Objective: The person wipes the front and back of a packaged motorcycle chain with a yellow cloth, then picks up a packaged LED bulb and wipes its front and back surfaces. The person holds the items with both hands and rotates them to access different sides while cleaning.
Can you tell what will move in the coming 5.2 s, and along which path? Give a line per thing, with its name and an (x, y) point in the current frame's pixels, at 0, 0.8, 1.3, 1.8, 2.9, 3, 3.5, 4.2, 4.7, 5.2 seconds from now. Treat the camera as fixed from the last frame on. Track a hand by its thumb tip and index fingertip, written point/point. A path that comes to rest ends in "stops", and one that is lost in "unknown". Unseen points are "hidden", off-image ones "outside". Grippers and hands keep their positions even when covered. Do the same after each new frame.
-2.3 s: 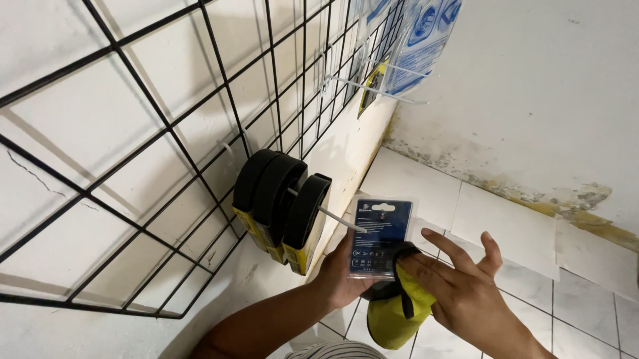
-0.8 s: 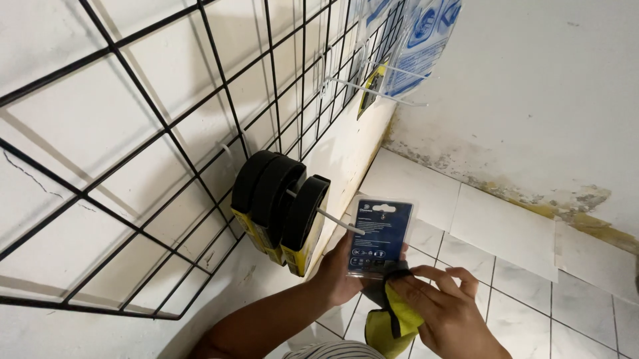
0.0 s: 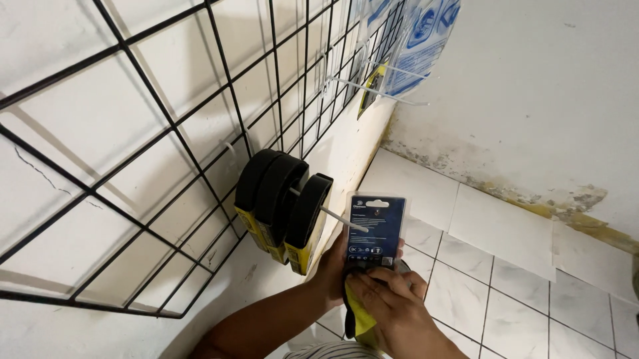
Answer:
blue LED bulb blister pack: (374, 236) (382, 244) (383, 248) (377, 240) (382, 242) stops
yellow and gray cloth: (364, 309) (363, 296) (364, 290) (361, 308) (382, 312) (379, 312) (378, 314) (381, 309) (378, 312) (389, 315)
left hand: (347, 222)/(387, 228) (353, 228)/(387, 240) (352, 231)/(381, 243) (354, 224)/(394, 238) (355, 224)/(397, 231) (357, 225)/(399, 234) (355, 225)/(398, 233) (360, 226)/(401, 237) (359, 227)/(398, 238) (356, 226)/(401, 234)
right hand: (374, 321)/(351, 280) (373, 298)/(361, 268) (379, 288)/(365, 252) (375, 306)/(354, 288) (403, 312)/(382, 295) (395, 312)/(373, 294) (415, 310)/(387, 295) (406, 310)/(376, 293) (401, 306)/(378, 297) (431, 311)/(406, 302)

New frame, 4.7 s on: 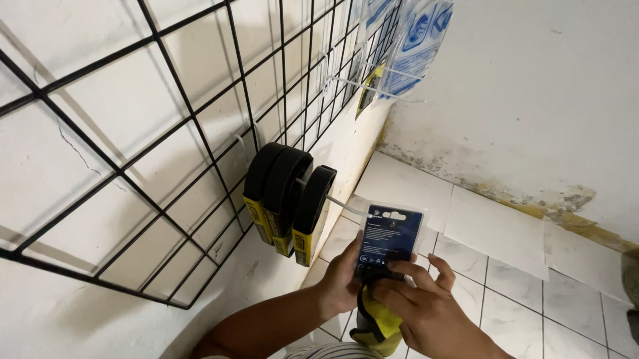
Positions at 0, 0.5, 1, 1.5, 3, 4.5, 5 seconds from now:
blue LED bulb blister pack: (388, 245) (385, 247) (386, 245) (383, 245) (389, 255) stops
yellow and gray cloth: (377, 314) (388, 318) (369, 315) (385, 319) (429, 278) (422, 269) (418, 265)
left hand: (361, 230)/(399, 241) (357, 229)/(401, 238) (360, 231)/(397, 248) (354, 228)/(399, 237) (365, 236)/(406, 245) stops
right hand: (401, 309)/(378, 300) (430, 315)/(405, 305) (391, 309)/(365, 298) (425, 311)/(400, 303) (456, 265)/(426, 242) (434, 260)/(410, 240) (427, 252)/(404, 239)

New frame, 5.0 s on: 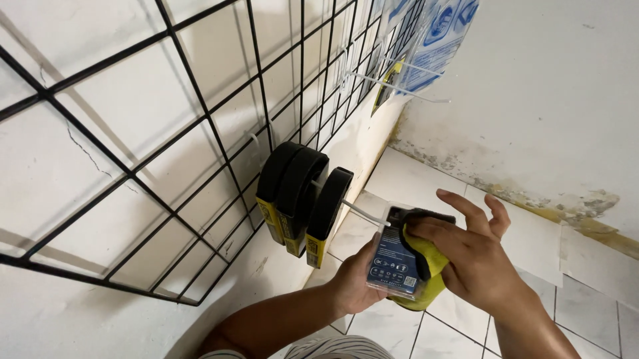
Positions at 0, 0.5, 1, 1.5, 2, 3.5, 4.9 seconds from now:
yellow and gray cloth: (426, 261) (434, 283) (427, 265) (433, 280) (433, 270) (430, 268) (429, 278)
right hand: (436, 248)/(413, 234) (464, 256)/(434, 238) (439, 251)/(413, 234) (463, 254)/(432, 239) (452, 252)/(423, 238) (445, 252)/(416, 236) (444, 255)/(418, 238)

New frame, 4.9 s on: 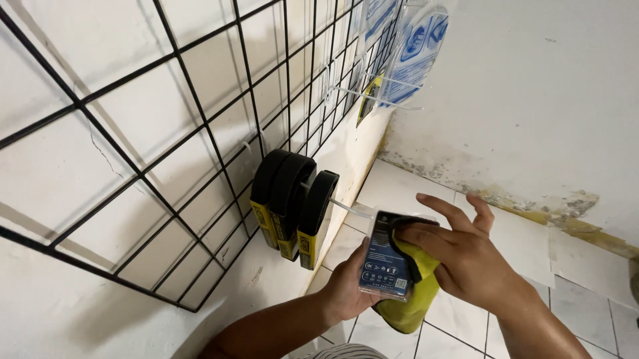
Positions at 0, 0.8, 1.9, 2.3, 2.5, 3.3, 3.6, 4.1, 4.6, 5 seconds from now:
blue LED bulb blister pack: (390, 256) (383, 246) (390, 250) (390, 253) (393, 254) (391, 251) (393, 253) (382, 240) (390, 253) (392, 253)
yellow and gray cloth: (416, 277) (386, 302) (396, 298) (393, 314) (406, 307) (397, 299) (382, 295) (365, 300) (382, 285) (387, 282)
left hand: (366, 237)/(399, 245) (352, 229)/(395, 237) (362, 234)/(397, 245) (362, 233)/(405, 243) (362, 237)/(398, 247) (362, 237)/(392, 250) (365, 238)/(403, 248) (361, 239)/(395, 247) (364, 245)/(394, 253) (367, 249)/(388, 256)
right hand: (429, 254)/(404, 239) (414, 300)/(388, 284) (424, 299)/(396, 281) (423, 304)/(396, 292) (432, 289)/(408, 272) (426, 293)/(399, 274) (395, 297)/(384, 269) (375, 295)/(366, 258) (387, 273)/(384, 235) (396, 273)/(392, 235)

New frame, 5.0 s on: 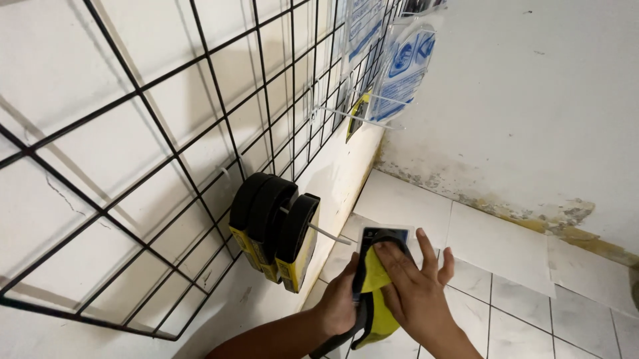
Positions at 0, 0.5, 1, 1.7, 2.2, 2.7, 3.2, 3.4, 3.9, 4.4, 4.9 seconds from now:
blue LED bulb blister pack: (381, 264) (376, 260) (394, 268) (414, 265) (416, 242) (407, 247) (402, 251) (399, 253) (394, 227) (391, 245) (388, 235)
yellow and gray cloth: (373, 294) (379, 296) (391, 296) (426, 288) (437, 261) (423, 269) (414, 272) (417, 266) (375, 265) (392, 258) (364, 289)
left hand: (356, 261)/(377, 268) (348, 250)/(377, 264) (370, 257)/(396, 269) (397, 289)/(408, 257) (402, 252)/(403, 223) (392, 250)/(388, 222) (385, 268)/(391, 233) (384, 277)/(390, 230) (384, 276)/(374, 221) (380, 284)/(380, 251) (374, 274)/(366, 224)
right hand: (383, 285)/(377, 247) (390, 296)/(384, 256) (394, 287)/(392, 252) (451, 250)/(445, 250) (456, 249)/(451, 243) (434, 249)/(435, 240) (432, 232)/(426, 242) (428, 225)/(427, 227) (377, 279)/(373, 249) (391, 263)/(387, 224) (386, 298)/(361, 272)

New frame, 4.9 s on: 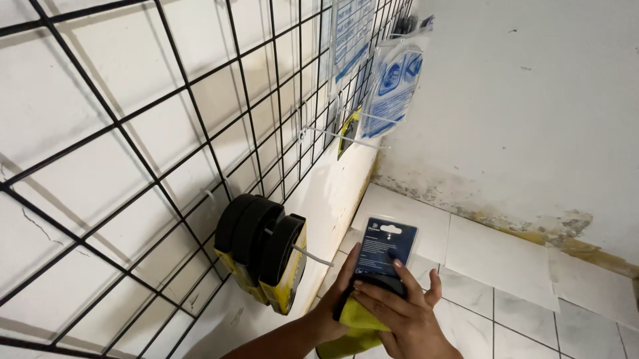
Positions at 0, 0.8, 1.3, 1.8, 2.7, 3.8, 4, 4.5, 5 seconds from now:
blue LED bulb blister pack: (383, 257) (380, 259) (383, 269) (379, 253) (383, 261) (390, 265) (394, 269) (390, 268) (390, 271)
yellow and gray cloth: (360, 316) (361, 319) (379, 307) (364, 320) (376, 328) (381, 332) (372, 333) (394, 342) (390, 342)
left hand: (370, 299)/(359, 246) (376, 311)/(352, 249) (371, 316)/(370, 271) (377, 304)/(352, 244) (375, 310)/(359, 247) (376, 310)/(367, 252) (383, 317)/(369, 254) (380, 318)/(367, 255) (374, 322)/(367, 258)
right hand: (385, 325)/(356, 298) (378, 319)/(356, 290) (384, 285)/(372, 254) (375, 317)/(359, 291) (399, 331)/(375, 304) (407, 335)/(381, 311) (395, 336)/(370, 313) (428, 341)/(407, 322) (415, 342)/(392, 321)

